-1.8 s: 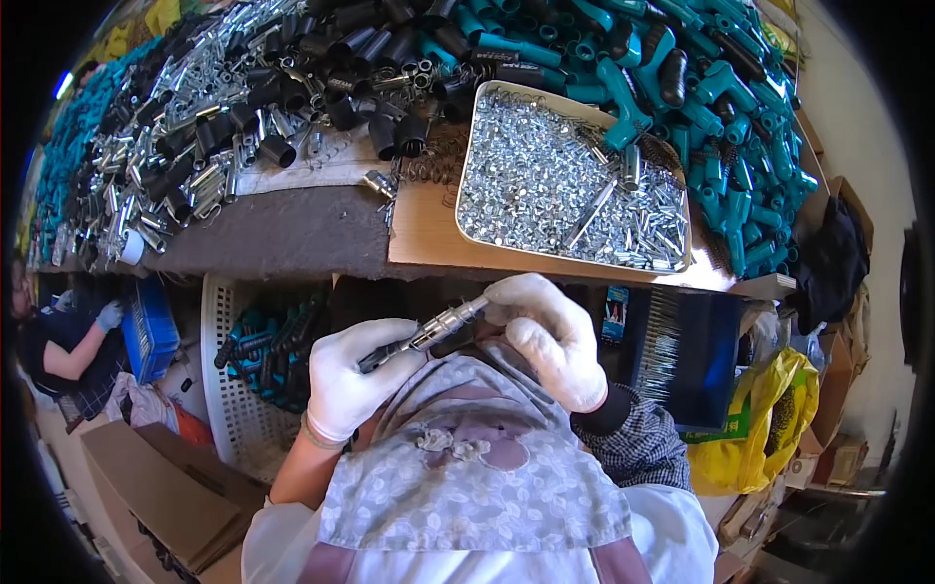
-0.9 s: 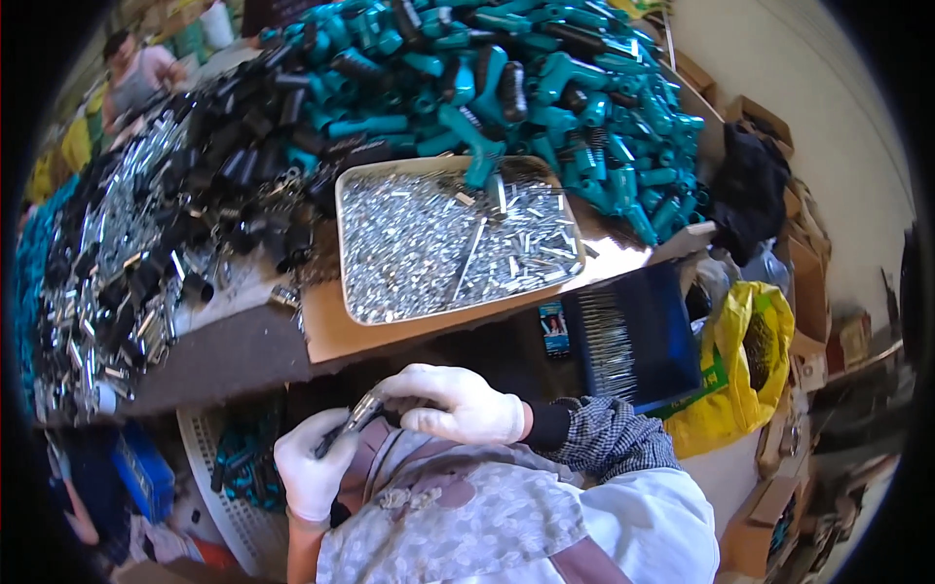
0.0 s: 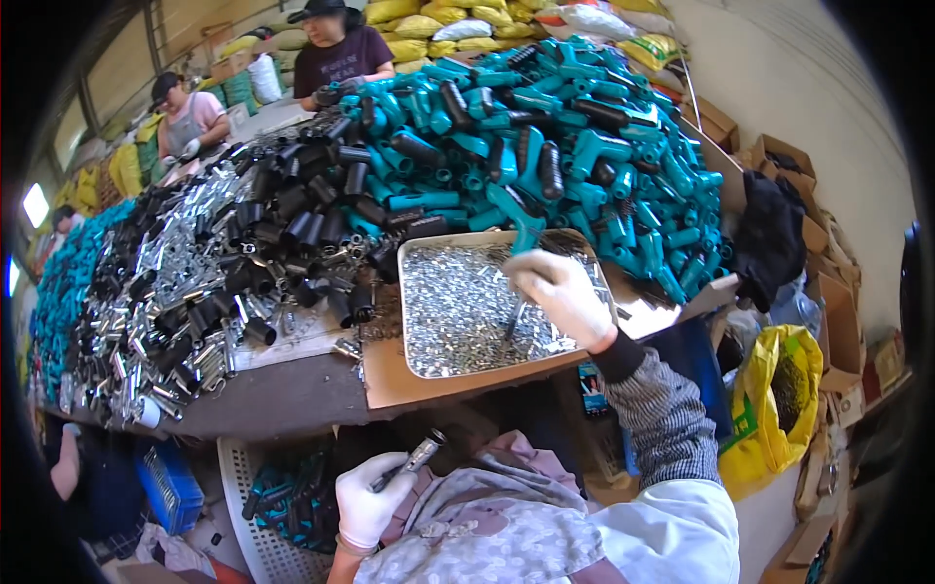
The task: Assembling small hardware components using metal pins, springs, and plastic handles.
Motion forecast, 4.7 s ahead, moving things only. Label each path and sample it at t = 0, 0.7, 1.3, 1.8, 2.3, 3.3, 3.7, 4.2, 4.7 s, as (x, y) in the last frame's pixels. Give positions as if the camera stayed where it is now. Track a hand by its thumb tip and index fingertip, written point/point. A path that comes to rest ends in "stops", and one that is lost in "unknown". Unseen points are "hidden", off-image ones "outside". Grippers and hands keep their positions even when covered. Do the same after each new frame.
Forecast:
metal barrel assembly: (415, 457) (396, 458) (416, 477) (418, 497) (425, 500) (466, 458) (458, 459) hidden hidden
teal slotted plastic housing: hidden hidden (475, 434) (461, 477) (455, 480) (464, 461) (456, 463) (429, 465) (435, 468)
left hand: (409, 477)/(402, 462) (392, 477)/(385, 461) (428, 481)/(417, 462) (449, 507)/(436, 471) (460, 503)/(448, 463) (464, 487)/(453, 448) (461, 485)/(447, 449) (443, 476)/(430, 443) (452, 478)/(437, 452)
right hand: (519, 278)/(506, 272) (432, 184)/(432, 169) (493, 448)/(464, 423) (478, 481)/(461, 463) (467, 476)/(445, 452) (455, 262)/(457, 262) (470, 286)/(466, 284) (448, 459)/(446, 447) (448, 467)/(446, 440)

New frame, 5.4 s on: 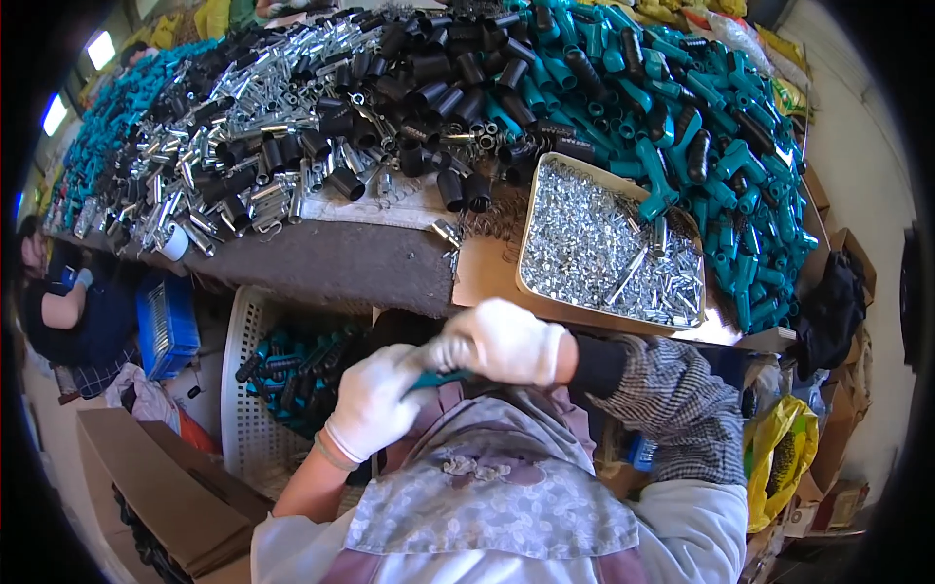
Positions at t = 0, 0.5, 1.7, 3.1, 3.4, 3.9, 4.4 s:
metal barrel assembly: hidden (414, 365) hidden (516, 357) (508, 343) (469, 401) (468, 400)
teal slotted plastic housing: (438, 378) (415, 364) (517, 392) (515, 355) (507, 348) (496, 334) (494, 330)
left hand: (432, 392)/(433, 352) (410, 392)/(401, 353) (511, 397)/(541, 338) (508, 380)/(501, 352) (496, 370)/(497, 350) (484, 355)/(486, 332) (490, 358)/(485, 324)
right hand: (434, 352)/(447, 345) (406, 253)/(408, 255) (520, 378)/(520, 366) (607, 235)/(607, 233) (613, 232)/(613, 227) (598, 249)/(602, 243) (499, 342)/(511, 329)

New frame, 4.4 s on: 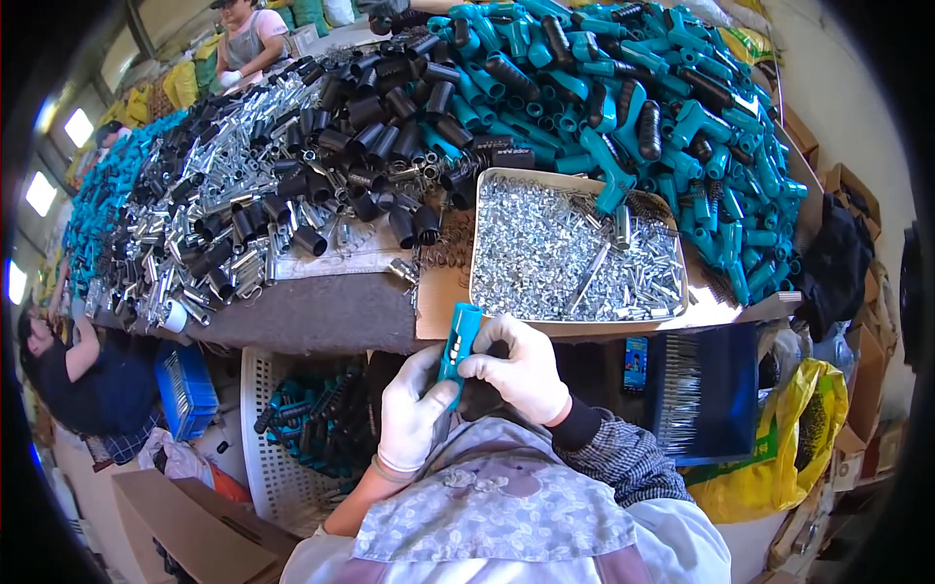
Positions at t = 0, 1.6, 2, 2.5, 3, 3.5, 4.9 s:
metal barrel assembly: (441, 425) (392, 375) (400, 445) (379, 450) (352, 449) hidden hidden
teal slotted plastic housing: (457, 355) (376, 306) (416, 379) (387, 412) (350, 416) (359, 424) (429, 400)
black grip sleeve with white lettering: hidden (445, 346) (462, 335) (392, 371) (348, 379) (349, 385) (461, 381)
black plastic sleeve: hidden (402, 308) (397, 308) (397, 308) (397, 273) hidden (362, 276)
left hand: (455, 383)/(449, 350) (368, 320)/(378, 302) (403, 400)/(417, 374) (378, 397)/(396, 360) (350, 396)/(352, 369) (349, 405)/(353, 373) (463, 409)/(449, 357)
right hand: (464, 366)/(475, 352) (454, 361)/(449, 324) (483, 348)/(478, 308) (414, 372)/(384, 333) (393, 308)/(389, 298) (349, 288)/(342, 265) (463, 357)/(461, 342)

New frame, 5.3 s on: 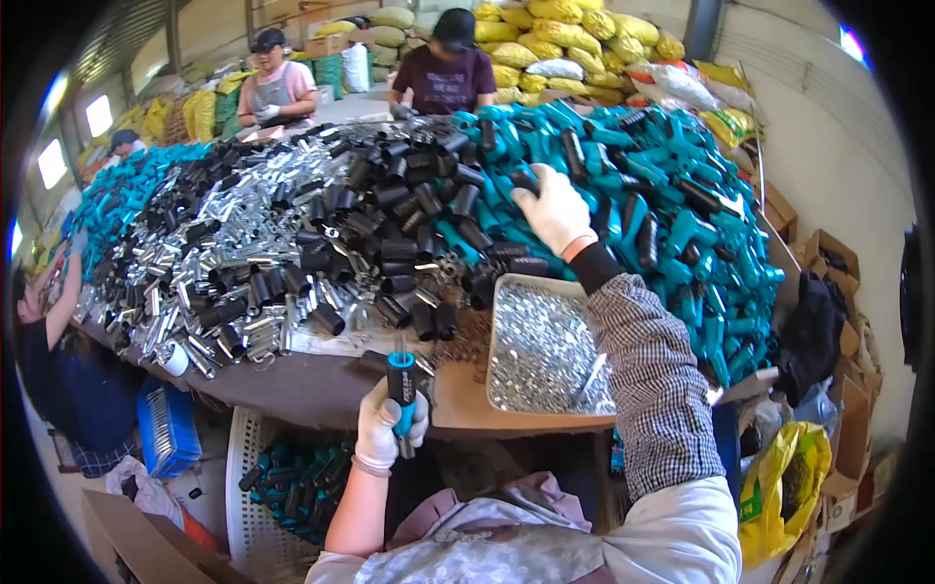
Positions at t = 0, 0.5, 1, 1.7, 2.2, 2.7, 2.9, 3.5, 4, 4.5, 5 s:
metal barrel assembly: (406, 447) (405, 447) hidden hidden hidden hidden (379, 533) (327, 383) (299, 392) (309, 405) (254, 444)
teal slotted plastic housing: (403, 419) (402, 417) (450, 454) (427, 496) (415, 537) (428, 498) (417, 525) (431, 445) (368, 449) (358, 432) (302, 456)
black grip sleeve with white lettering: (400, 383) (401, 379) (440, 466) (463, 484) (468, 526) (469, 502) (470, 508) (475, 462) (417, 471) (437, 483) (371, 486)
black plastic sleeve: (526, 181) (470, 186) hidden hidden hidden hidden hidden hidden hidden hidden hidden
teal pistol-grip handle: hidden (539, 199) (547, 415) (542, 465) (537, 493) (552, 481) (550, 473) (530, 490) (475, 495) (482, 507) (422, 501)
coil spring: (400, 343) (402, 341) (470, 432) hidden hidden hidden hidden hidden hidden hidden hidden
left hand: (388, 409)/(417, 391) (388, 405)/(418, 383) (446, 496)/(439, 449) (456, 513)/(461, 466) (456, 538)/(467, 522) (451, 521)/(470, 477) (460, 519)/(467, 501) (436, 460)/(475, 453) (335, 414)/(361, 373) (344, 452)/(384, 420) (307, 488)/(327, 454)
right hand: (514, 192)/(534, 169) (530, 178)/(531, 190) (560, 453)/(564, 395) (548, 488)/(528, 435) (534, 517)/(506, 522) (537, 502)/(510, 492) (535, 500)/(502, 498) (545, 499)/(485, 475) (454, 512)/(436, 453) (490, 506)/(421, 467) (449, 474)/(395, 472)

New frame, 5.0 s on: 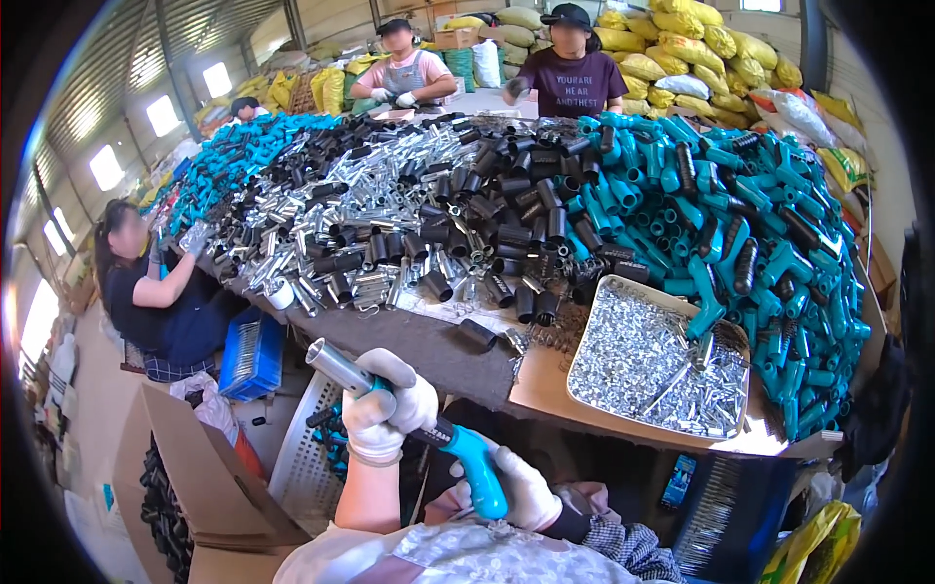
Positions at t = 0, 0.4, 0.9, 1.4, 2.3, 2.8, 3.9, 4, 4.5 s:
metal barrel assembly: (339, 366) (332, 375) (315, 360) (282, 363) (290, 359) (346, 359) (418, 344) stops
teal slotted plastic housing: (380, 388) (366, 397) (364, 404) (343, 405) (345, 393) (397, 405) (454, 391) stops
black grip sleeve with white lettering: (432, 432) (405, 444) (415, 432) (399, 421) (396, 405) (439, 425) (485, 421) stops
teal pistol-grip handle: (473, 458) (455, 457) (471, 447) (488, 443) (467, 440) (497, 453) (517, 455) stops
left hand: (373, 405)/(403, 383) (389, 408)/(401, 383) (348, 382)/(375, 355) (310, 376)/(332, 350) (314, 351)/(330, 338) (368, 356)/(386, 355) (435, 345)/(454, 340) stops
right hand: (508, 446)/(460, 435) (517, 445)/(483, 435) (537, 446)/(506, 433) (523, 484)/(494, 472) (515, 488)/(505, 491) (539, 485)/(552, 426) (529, 455)/(504, 434) (529, 454)/(505, 434) (519, 458)/(498, 437)

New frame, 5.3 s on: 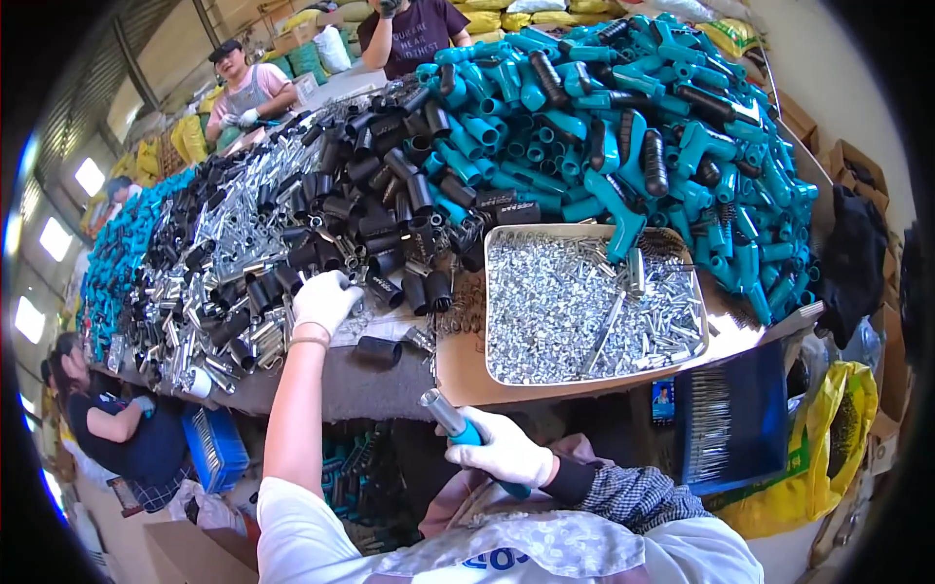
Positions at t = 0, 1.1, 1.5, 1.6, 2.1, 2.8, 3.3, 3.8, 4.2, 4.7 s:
metal barrel assembly: (441, 410) (475, 474) (475, 478) (487, 478) (485, 469) (487, 469) (575, 425) hidden hidden hidden
teal slotted plastic housing: (465, 435) (499, 473) (503, 477) (512, 475) (514, 471) (516, 471) (537, 461) hidden hidden hidden
teal pistol-grip handle: (514, 486) (583, 453) (582, 453) (583, 455) (589, 448) (593, 450) (470, 489) (499, 464) (499, 465) (507, 453)
metal nozzle tube: hidden (448, 474) (440, 479) (455, 479) (444, 468) (447, 467) (610, 391) hidden hidden hidden
left hand: (357, 292)/(343, 287) (434, 484)/(437, 473) (445, 485)/(448, 474) (452, 493)/(465, 481) (441, 480)/(438, 461) (454, 479)/(452, 461) (483, 503)/(475, 438) (499, 486)/(498, 453) (518, 480)/(500, 467) (517, 466)/(505, 446)
right hand: (447, 455)/(439, 432) (479, 490)/(463, 463) (485, 494)/(470, 468) (489, 495)/(474, 471) (489, 487)/(476, 459) (492, 486)/(481, 460) (570, 447)/(541, 440) (511, 411)/(506, 400) (559, 458)/(550, 449) (554, 457)/(548, 446)

